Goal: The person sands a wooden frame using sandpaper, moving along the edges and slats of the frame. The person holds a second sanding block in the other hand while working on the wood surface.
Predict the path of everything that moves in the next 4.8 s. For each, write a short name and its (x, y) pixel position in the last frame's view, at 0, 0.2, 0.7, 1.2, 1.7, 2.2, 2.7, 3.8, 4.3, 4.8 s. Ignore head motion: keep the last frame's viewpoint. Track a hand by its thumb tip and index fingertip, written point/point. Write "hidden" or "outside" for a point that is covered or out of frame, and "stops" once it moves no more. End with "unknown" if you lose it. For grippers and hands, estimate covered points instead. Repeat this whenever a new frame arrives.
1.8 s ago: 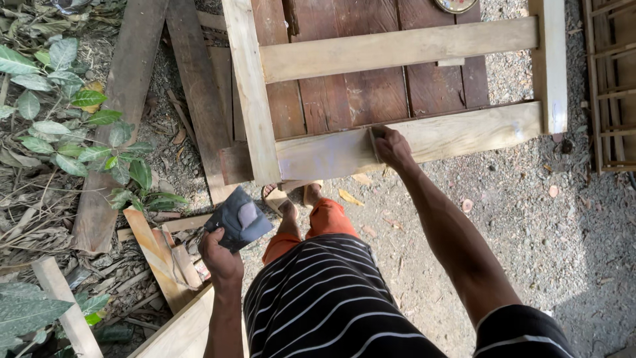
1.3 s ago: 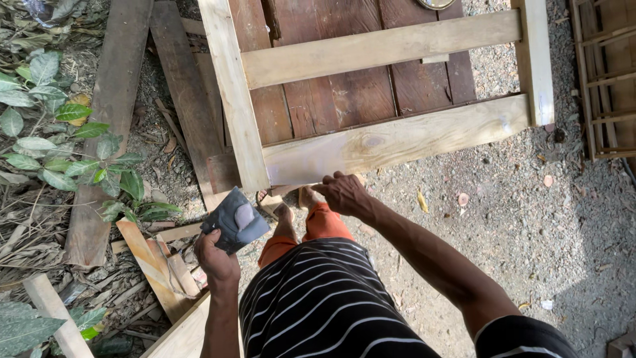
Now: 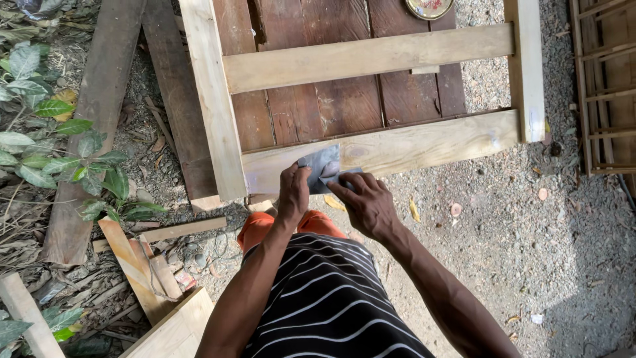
wide metal plate with pink putty: (320, 167) (315, 165) (246, 171) (239, 192) (233, 194) (228, 192) (223, 197) (221, 214) (210, 225) (204, 226)
small metal putty scraper: (343, 179) (329, 202) (330, 153) (348, 155) (323, 153) (323, 151) (323, 166) (349, 174) (334, 177) (365, 157)
left hand: (309, 173)/(308, 167) (304, 170)/(302, 162) (221, 183)/(222, 176) (214, 202)/(216, 195) (209, 204)/(215, 198) (203, 201)/(209, 191) (198, 206)/(206, 199) (197, 224)/(205, 215) (187, 240)/(195, 225) (178, 239)/(185, 230)
right hand: (341, 195)/(328, 182) (334, 216)/(315, 209) (339, 160)/(324, 154) (354, 165)/(342, 153) (325, 165)/(316, 153) (323, 162)/(315, 154) (322, 177)/(311, 167) (354, 172)/(342, 170) (337, 181)/(325, 179) (369, 159)/(357, 158)

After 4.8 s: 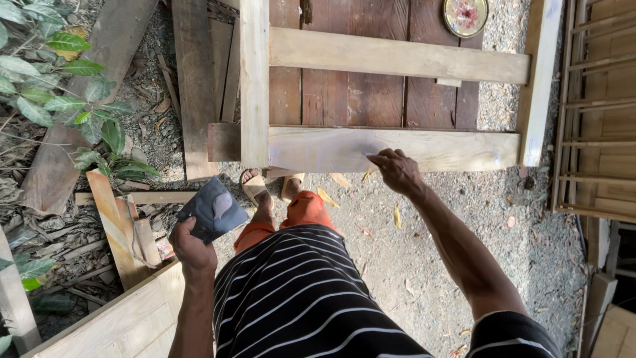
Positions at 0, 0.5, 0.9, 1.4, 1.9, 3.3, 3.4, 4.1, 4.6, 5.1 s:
wide metal plate with pink putty: (214, 210) (208, 211) (203, 209) (203, 201) (218, 192) (274, 188) (276, 187) (324, 175) (375, 190) (330, 163)
small metal putty scraper: (377, 157) (386, 170) (359, 155) (335, 160) (362, 147) (424, 188) (423, 193) (397, 201) (407, 209) (398, 204)
left hand: (187, 220)/(194, 212) (182, 221)/(187, 206) (178, 218)/(184, 203) (175, 206)/(182, 194) (191, 193)/(201, 179) (253, 183)/(264, 171) (256, 180)/(264, 170) (309, 168)/(308, 168) (366, 178)/(361, 191) (311, 167)/(312, 161)
right hand: (381, 159)/(369, 157) (386, 186)/(372, 174) (361, 161)/(358, 151) (336, 168)/(329, 155) (363, 151)/(352, 142) (419, 199)/(414, 186) (415, 205)/(408, 190) (392, 215)/(389, 197) (403, 230)/(395, 209) (400, 215)/(383, 201)

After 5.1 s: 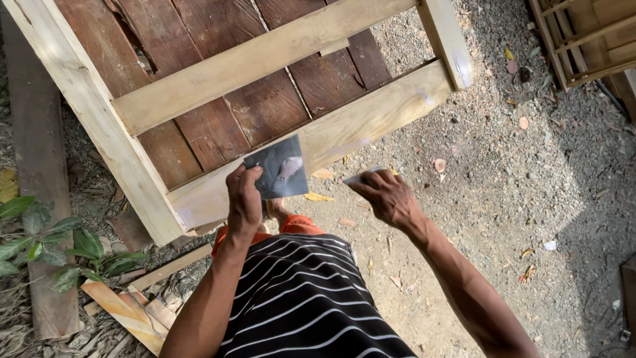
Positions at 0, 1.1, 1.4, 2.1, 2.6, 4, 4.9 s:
wide metal plate with pink putty: (277, 169) (204, 223) (202, 229) (154, 192) (124, 139) outside outside
small metal putty scraper: (364, 179) (355, 164) (345, 183) (178, 138) (94, 128) outside outside
left hand: (258, 183)/(260, 173) (179, 234)/(183, 213) (176, 243)/(182, 224) (129, 207)/(138, 192) (91, 152)/(107, 152) outside outside
right hand: (371, 190)/(348, 182) (363, 170)/(344, 168) (357, 188)/(345, 168) (198, 144)/(188, 120) (118, 148)/(95, 125) outside outside

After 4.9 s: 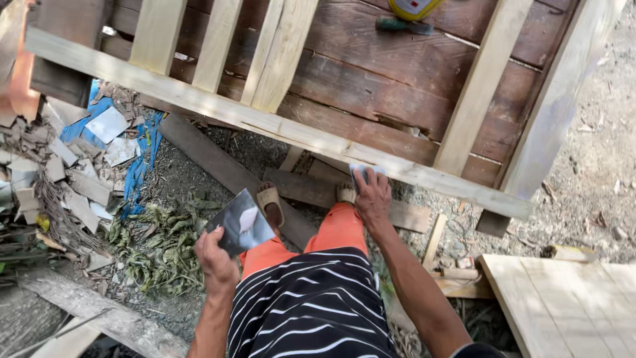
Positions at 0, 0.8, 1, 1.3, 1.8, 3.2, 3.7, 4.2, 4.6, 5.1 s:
wide metal plate with pink putty: (240, 224) (215, 221) (213, 219) (219, 220) (253, 215) (263, 200) (244, 211) (237, 218) (235, 219) (228, 221)
small metal putty scraper: (366, 174) (370, 171) (371, 174) (376, 176) (373, 183) (376, 173) (372, 188) (377, 174) (382, 185) (353, 151)
left hand: (217, 231)/(222, 225) (188, 222)/(190, 217) (189, 218)/(198, 214) (195, 219)/(203, 219) (233, 214)/(238, 215) (242, 199)/(254, 199) (224, 214)/(232, 212) (216, 219)/(217, 215) (212, 217)/(220, 224) (206, 226)/(207, 228)
right hand: (362, 190)/(355, 169) (363, 186)/(360, 165) (365, 189)/(362, 168) (371, 191)/(368, 170) (374, 201)/(374, 184) (368, 186)/(365, 168) (369, 205)/(363, 184) (373, 189)/(366, 171) (382, 199)/(370, 181) (356, 168)/(340, 155)

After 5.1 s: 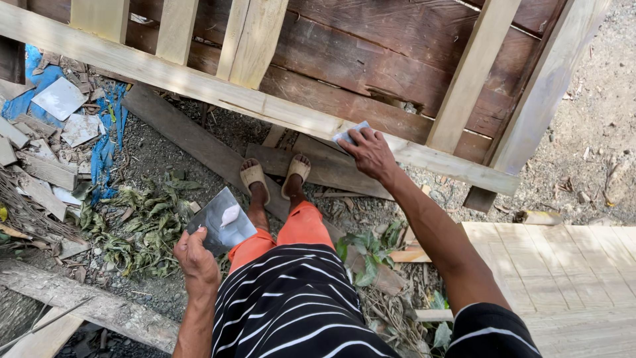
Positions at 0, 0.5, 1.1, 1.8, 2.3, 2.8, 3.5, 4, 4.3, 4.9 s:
wide metal plate with pink putty: (223, 222) (229, 220) (243, 219) (241, 226) (237, 232) (319, 191) (335, 182) (242, 176) (211, 206) (217, 198)
small metal putty scraper: (353, 136) (369, 146) (375, 160) (372, 182) (365, 152) (362, 212) (381, 203) (366, 133) (355, 126) (356, 130)
left hand: (200, 231)/(201, 229) (207, 229)/(209, 226) (218, 227)/(214, 221) (217, 232)/(224, 226) (214, 242)/(221, 238) (294, 191)/(302, 200) (317, 175)/(330, 174) (215, 184)/(225, 196) (186, 217)/(192, 215) (191, 206)/(200, 206)
right hand: (356, 154)/(340, 141) (377, 166)/(359, 153) (379, 179)/(365, 158) (367, 197)/(364, 176) (363, 156)/(371, 141) (360, 225)/(370, 204) (393, 230)/(370, 211) (373, 152)/(352, 139) (363, 137)/(341, 129) (362, 141)/(344, 130)

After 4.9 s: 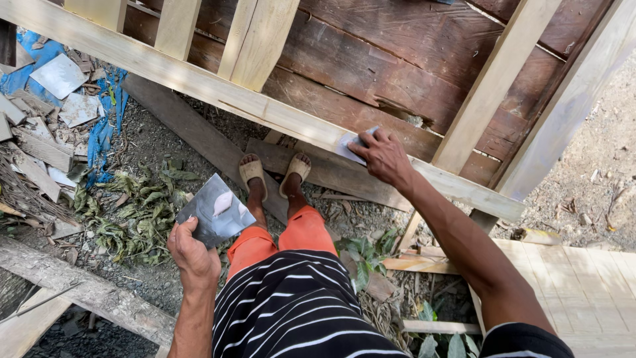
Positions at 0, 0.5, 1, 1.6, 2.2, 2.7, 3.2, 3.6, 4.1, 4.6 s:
wide metal plate with pink putty: (216, 211) (218, 209) (224, 209) (246, 209) (263, 208) (258, 205) (368, 192) (432, 174) (461, 166) (404, 156)
small metal putty scraper: (362, 144) (346, 150) (361, 157) (427, 175) (412, 177) (444, 196) (482, 171) (480, 194) (500, 180) (455, 170)
left hand: (189, 219)/(198, 218) (191, 217)/(200, 211) (194, 216)/(205, 214) (220, 213)/(231, 201) (238, 210)/(247, 204) (234, 208)/(242, 201) (352, 196)/(349, 194) (415, 175)/(412, 180) (446, 161)/(447, 173) (386, 157)/(390, 159)
right hand: (368, 156)/(350, 143) (354, 165)/(343, 149) (371, 172)/(360, 154) (424, 192)/(423, 170) (412, 195)/(412, 173) (448, 207)/(444, 191) (489, 178)/(480, 158) (481, 207)/(484, 191) (505, 204)/(497, 184) (468, 175)/(451, 168)

